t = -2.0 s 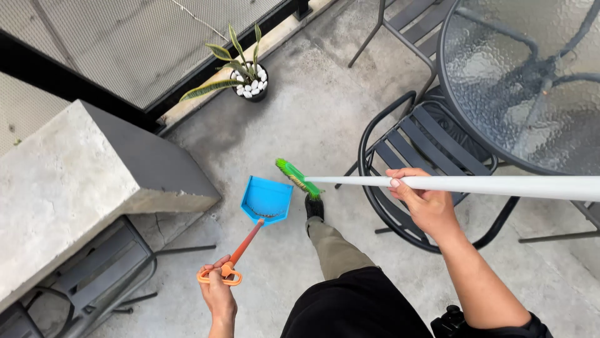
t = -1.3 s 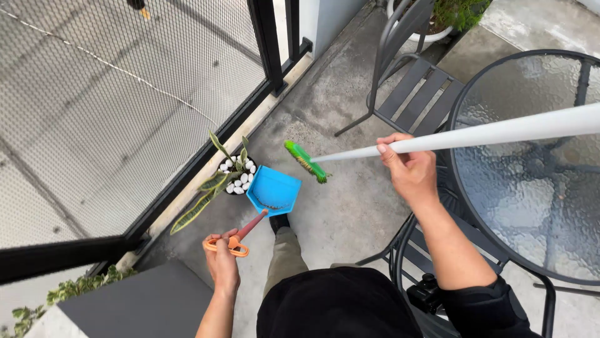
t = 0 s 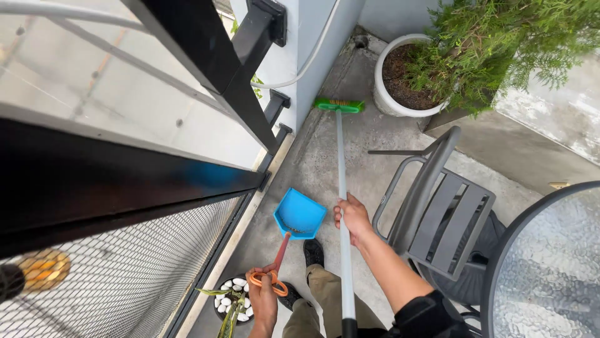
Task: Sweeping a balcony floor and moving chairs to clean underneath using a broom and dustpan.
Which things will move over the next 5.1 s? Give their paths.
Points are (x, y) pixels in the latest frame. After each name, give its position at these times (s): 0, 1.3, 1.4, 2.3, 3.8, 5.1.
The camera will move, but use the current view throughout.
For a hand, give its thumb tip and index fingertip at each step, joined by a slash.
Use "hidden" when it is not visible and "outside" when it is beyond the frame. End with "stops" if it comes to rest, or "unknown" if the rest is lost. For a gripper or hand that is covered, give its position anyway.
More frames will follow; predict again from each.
green broom with long gray handle: (342, 178) (347, 223) (348, 233) (342, 252) (340, 271) (327, 260)
blue dustpan with orange handle: (298, 219) (301, 216) (301, 217) (279, 232) (279, 230) (264, 237)
left hand: (266, 272)/(263, 268) (269, 244)/(266, 245) (265, 247)/(263, 249) (251, 255)/(248, 258) (255, 244)/(251, 247) (271, 250)/(262, 256)
right hand: (337, 197)/(335, 193) (356, 286)/(363, 279) (359, 301)/(366, 292) outside/(378, 335) outside (334, 267)/(333, 264)

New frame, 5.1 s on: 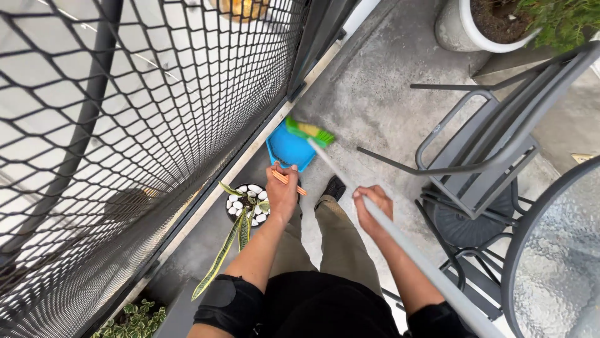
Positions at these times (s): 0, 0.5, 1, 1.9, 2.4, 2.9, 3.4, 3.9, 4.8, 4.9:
green broom with long gray handle: (352, 185) (383, 157) (349, 203) (368, 249) (390, 264) (368, 213) (364, 242) (362, 223) (389, 238) (394, 238)
blue dustpan with orange handle: (289, 152) (287, 153) (284, 159) (301, 158) (340, 185) (308, 168) (331, 178) (348, 185) stops
left hand: (295, 167)/(282, 171) (286, 181)/(272, 185) (276, 182)/(266, 183) (260, 175)/(256, 169) (283, 172)/(279, 168) (194, 147)/(206, 155) (249, 160)/(245, 159) (281, 177)/(280, 172) (279, 200)/(278, 190) (277, 200)/(279, 190)
right hand: (358, 193)/(357, 191) (397, 177)/(395, 176) (362, 224)/(359, 221) (387, 301)/(384, 288) (379, 299)/(379, 292) (392, 168)/(395, 166) (345, 280)/(346, 280) (348, 232)/(353, 229) (388, 223)/(393, 220) (392, 218)/(397, 215)

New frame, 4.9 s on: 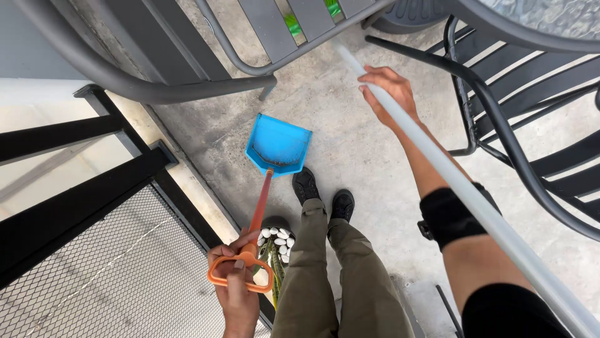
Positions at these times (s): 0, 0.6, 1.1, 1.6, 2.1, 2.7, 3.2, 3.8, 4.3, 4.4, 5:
green broom with long gray handle: (389, 105) (404, 142) (459, 156) (446, 124) (326, 185) (330, 157) (386, 73) (317, 99) (254, 80) (300, 103) (238, 98)
blue dustpan with orange handle: (277, 151) (277, 148) (273, 146) (267, 145) (255, 144) (233, 162) (234, 172) (246, 205) (306, 231) (309, 232) (336, 253)
left hand: (240, 260)/(230, 253) (230, 250)/(222, 244) (228, 249)/(219, 241) (258, 251)/(246, 246) (266, 225)/(258, 222) (253, 227)/(243, 224) (264, 248)/(255, 246) (307, 232)/(296, 235) (393, 240)/(387, 244) (385, 237)/(380, 241) (415, 249)/(407, 251)
right hand: (362, 94)/(360, 86) (406, 168)/(414, 157) (466, 175)/(474, 170) (452, 128)/(455, 128) (333, 201)/(331, 197) (339, 162)/(339, 157) (397, 80)/(397, 74) (330, 80)/(325, 79) (265, 71)/(261, 70) (309, 95)/(305, 96) (243, 93)/(239, 88)

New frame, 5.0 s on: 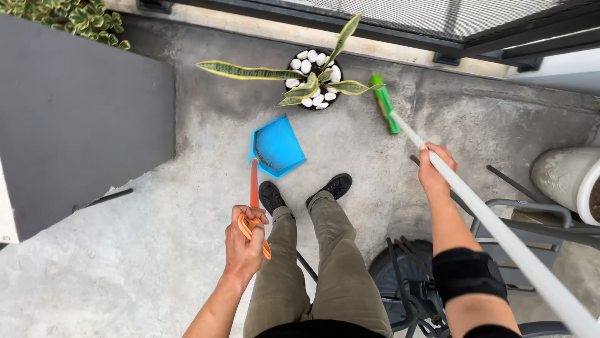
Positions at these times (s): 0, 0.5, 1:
green broom with long gray handle: (419, 144) (334, 180) (350, 115)
blue dustpan with orange handle: (275, 149) (265, 150) (232, 173)
left hand: (256, 227)/(254, 219) (280, 199)/(272, 194) (228, 224)/(226, 223)
right hand: (421, 151)/(424, 150) (345, 184)/(345, 180) (367, 111)/(364, 108)

